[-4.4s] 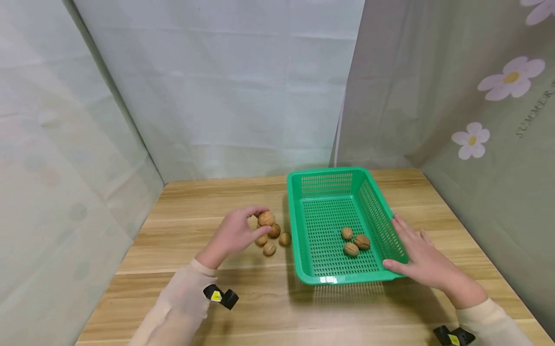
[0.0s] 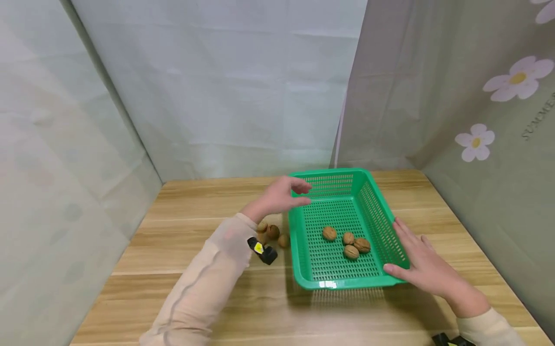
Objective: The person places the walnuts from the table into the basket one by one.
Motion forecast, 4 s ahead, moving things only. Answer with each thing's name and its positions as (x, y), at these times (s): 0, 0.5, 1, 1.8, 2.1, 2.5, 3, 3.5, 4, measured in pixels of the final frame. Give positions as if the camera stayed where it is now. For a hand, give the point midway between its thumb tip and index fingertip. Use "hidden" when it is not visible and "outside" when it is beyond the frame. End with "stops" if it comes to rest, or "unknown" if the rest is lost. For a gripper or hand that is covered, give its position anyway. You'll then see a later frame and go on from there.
light brown walnut: hidden (260, 241) (260, 241) (259, 240) (256, 239) (256, 232) (272, 223) (305, 206) (328, 196)

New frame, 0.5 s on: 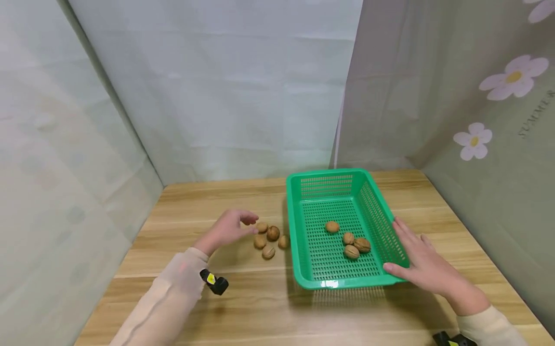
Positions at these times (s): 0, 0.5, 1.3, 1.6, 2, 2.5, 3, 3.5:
light brown walnut: (260, 242) (260, 242) (259, 240) (257, 240) (256, 233) (272, 224) (304, 206) (326, 196)
left hand: (250, 224) (246, 239) (253, 242) (251, 242) (250, 235) (267, 225) (299, 209) (321, 200)

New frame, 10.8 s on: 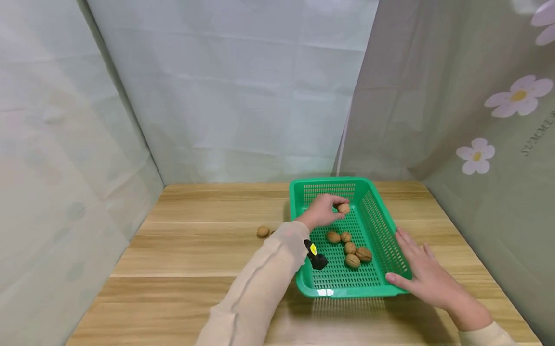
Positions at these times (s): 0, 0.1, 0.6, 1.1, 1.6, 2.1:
pale tan walnut: (343, 209) (344, 212) (342, 220) (341, 227) (331, 221) (320, 214)
left hand: (340, 209) (340, 212) (336, 222) (335, 225) (336, 219) (332, 195)

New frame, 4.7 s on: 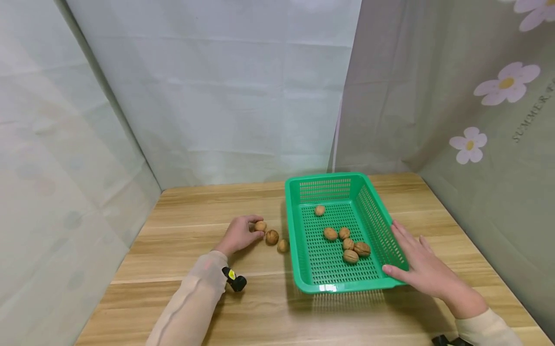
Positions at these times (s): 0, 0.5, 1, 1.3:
light brown walnut: (260, 226) (275, 212) (297, 204) (315, 197)
left hand: (254, 227) (270, 212) (292, 205) (308, 199)

